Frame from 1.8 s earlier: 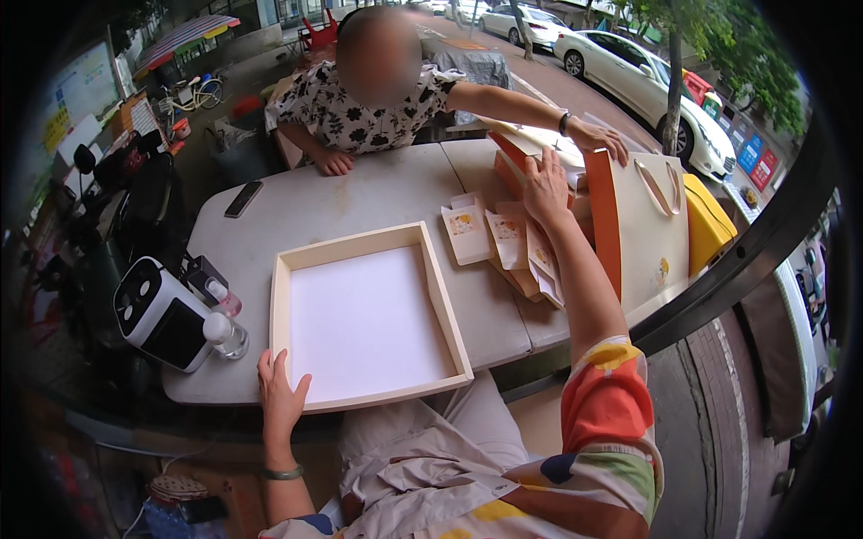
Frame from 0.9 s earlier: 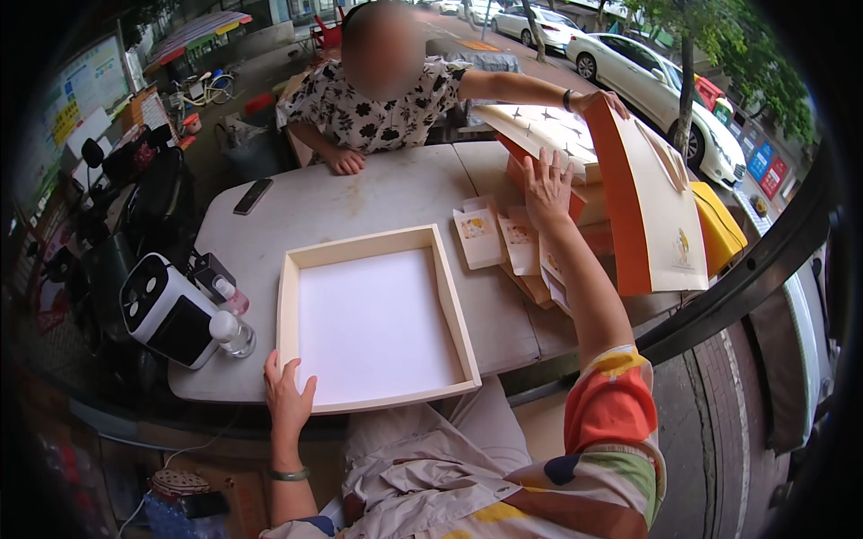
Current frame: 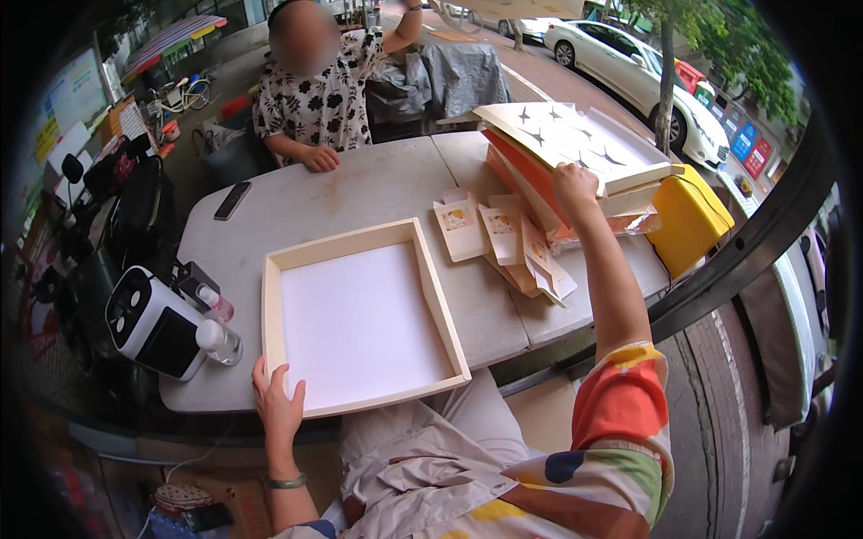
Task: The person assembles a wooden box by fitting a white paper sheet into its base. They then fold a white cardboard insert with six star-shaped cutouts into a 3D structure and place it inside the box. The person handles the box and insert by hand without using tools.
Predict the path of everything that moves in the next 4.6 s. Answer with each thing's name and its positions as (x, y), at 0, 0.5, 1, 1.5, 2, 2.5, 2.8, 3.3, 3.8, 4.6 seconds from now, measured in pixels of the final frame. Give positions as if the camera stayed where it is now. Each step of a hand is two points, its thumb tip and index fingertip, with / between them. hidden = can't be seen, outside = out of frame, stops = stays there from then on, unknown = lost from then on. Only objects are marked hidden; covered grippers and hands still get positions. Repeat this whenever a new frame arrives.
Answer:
white cardboard insert with six star-shaped cutouts: (561, 137) (562, 120) (556, 102) (570, 132) (551, 60) (371, 290) (378, 321) (411, 299) (380, 314) (349, 309)
right hand: (564, 180)/(564, 176) (591, 142)/(588, 139) (638, 136)/(631, 121) (631, 172)/(626, 157) (690, 152)/(690, 144) (553, 291)/(543, 280) (520, 340)/(509, 328) (543, 344)/(536, 324) (524, 340)/(517, 320) (498, 347)/(494, 330)

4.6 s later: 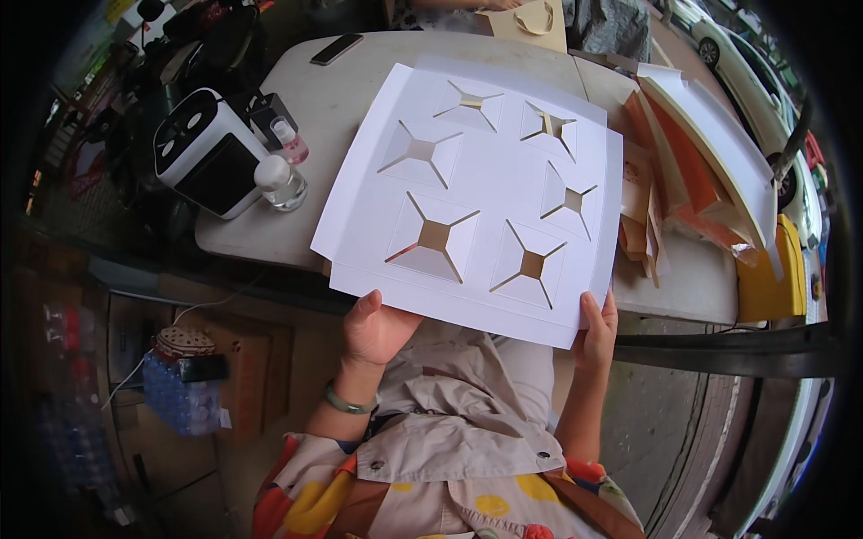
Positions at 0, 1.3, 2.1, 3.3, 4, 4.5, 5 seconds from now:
white cardboard insert with six star-shaped cutouts: (488, 181) (505, 215) (495, 213) (484, 214) stops
left hand: (375, 298)/(412, 247) (439, 326)/(462, 303) (432, 321)/(437, 301) (436, 327)/(440, 308) (430, 329)/(441, 339) (444, 342)/(449, 326) (439, 336)/(442, 319)
right hand: (586, 295)/(588, 275) (474, 340)/(464, 312) (526, 352)/(537, 288) (538, 327)/(532, 317) (433, 338)/(446, 285) (412, 348)/(435, 285) (394, 356)/(408, 292)

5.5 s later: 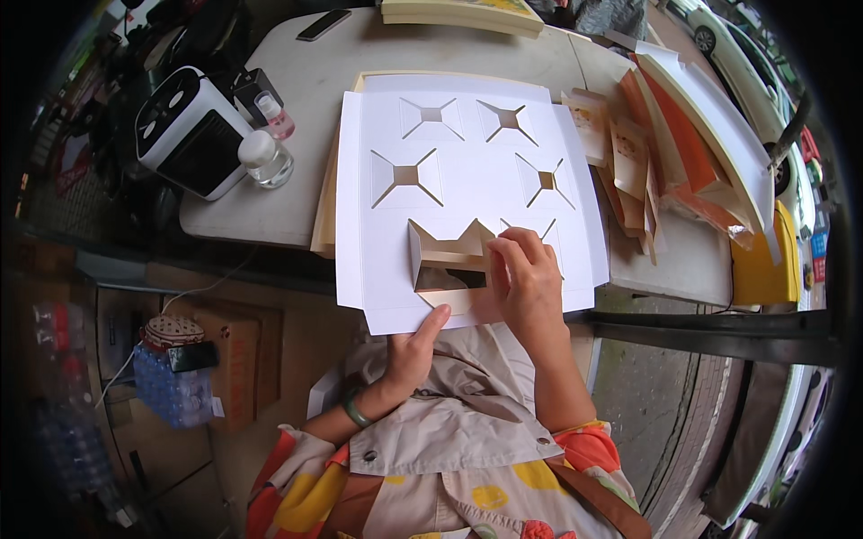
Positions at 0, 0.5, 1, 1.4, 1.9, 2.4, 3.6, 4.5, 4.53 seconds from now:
white cardboard insert with six star-shaped cutouts: (475, 178) (471, 181) (467, 200) (466, 202) (466, 214) (467, 214) (458, 216) (454, 228) (454, 230)
left hand: (440, 309)/(441, 301) (439, 318)/(439, 295) (434, 273)/(473, 266) (435, 275)/(477, 269) (448, 297)/(453, 265) (454, 299)/(455, 272) (415, 252)/(435, 251) (433, 274)/(447, 265) (433, 278)/(449, 267)
right hand: (496, 261)/(493, 248) (489, 268)/(490, 255) (477, 294)/(481, 270) (484, 293)/(484, 272) (468, 290)/(462, 264) (465, 287)/(458, 271) (456, 269)/(456, 258) (516, 295)/(516, 271) (515, 296)/(513, 271)

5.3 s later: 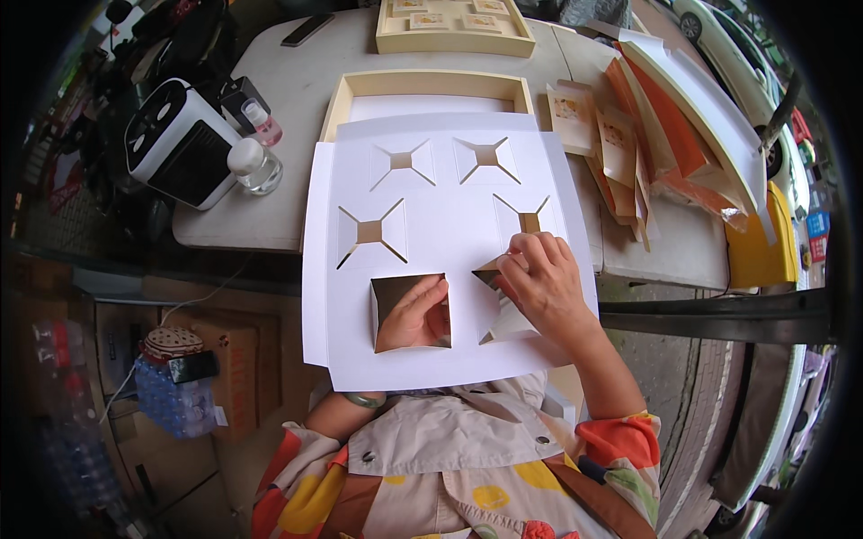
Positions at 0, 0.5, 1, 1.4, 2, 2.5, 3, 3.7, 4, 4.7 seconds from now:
white cardboard insert with six star-shaped cutouts: (449, 229) (445, 231) (434, 222) (433, 221) (431, 222) (441, 215) (436, 225) (425, 212) stops
left hand: (440, 281)/(460, 268) (442, 277)/(469, 276) (434, 260)/(453, 265) (437, 255)/(452, 274) (431, 258)/(459, 270) (431, 264)/(467, 266) (446, 270)/(474, 272) (463, 268)/(505, 268) (464, 260)/(506, 262) (459, 279)/(469, 278)
right hand: (512, 276)/(512, 266) (511, 271)/(508, 261) (507, 285)/(515, 272) (482, 320)/(492, 278) (471, 329)/(481, 287) (477, 332)/(473, 295) (520, 281)/(540, 268) (532, 282)/(533, 272) (533, 290)/(528, 272) (495, 350)/(498, 302)

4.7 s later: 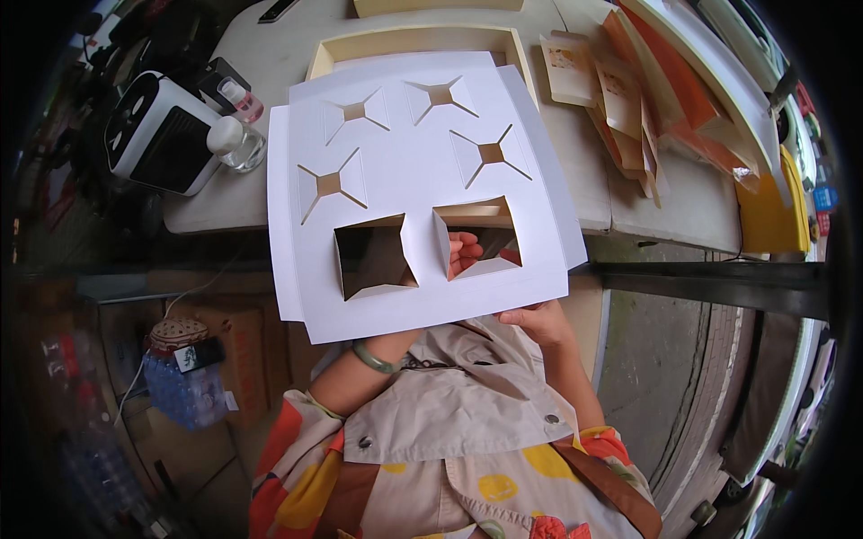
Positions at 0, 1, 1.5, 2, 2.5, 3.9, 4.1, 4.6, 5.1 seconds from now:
white cardboard insert with six star-shaped cutouts: (410, 171) (407, 168) (410, 168) (414, 164) (416, 159) (420, 156) (421, 155) (452, 108) (450, 153)
left hand: (456, 242)/(467, 240) (397, 275)/(406, 270) (414, 277)/(424, 289) (347, 278)/(370, 307) (350, 278)/(373, 305) (379, 290)/(395, 286) (386, 286)/(399, 276) (300, 248)/(334, 211) (314, 263)/(348, 231)
right hand: (498, 316)/(500, 264) (477, 275)/(469, 263) (448, 271)/(440, 291) (520, 249)/(498, 277) (517, 252)/(491, 280) (611, 224)/(613, 221) (568, 194)/(564, 196) (539, 267)/(542, 251) (441, 334)/(438, 323)

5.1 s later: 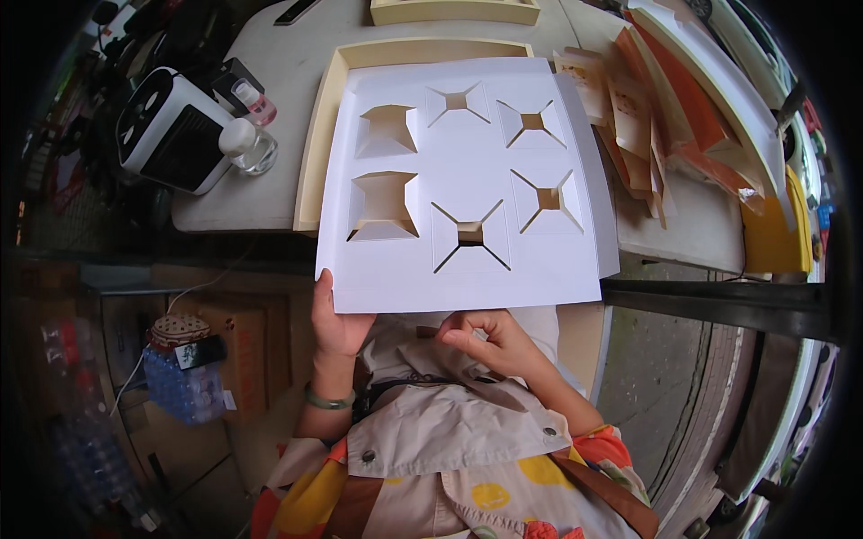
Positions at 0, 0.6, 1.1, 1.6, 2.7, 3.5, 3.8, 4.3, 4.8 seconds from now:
white cardboard insert with six star-shaped cutouts: (461, 167) (461, 154) (461, 155) (452, 157) (463, 170) (467, 169) (480, 172) (481, 175) (475, 171)
left hand: (322, 270)/(357, 240) (447, 323)/(459, 286) (440, 293)/(453, 258) (436, 298)/(440, 274) (453, 326)/(457, 309) (430, 307)/(437, 289) (471, 339)/(469, 309) (448, 333)/(454, 307) (437, 322)/(443, 276)

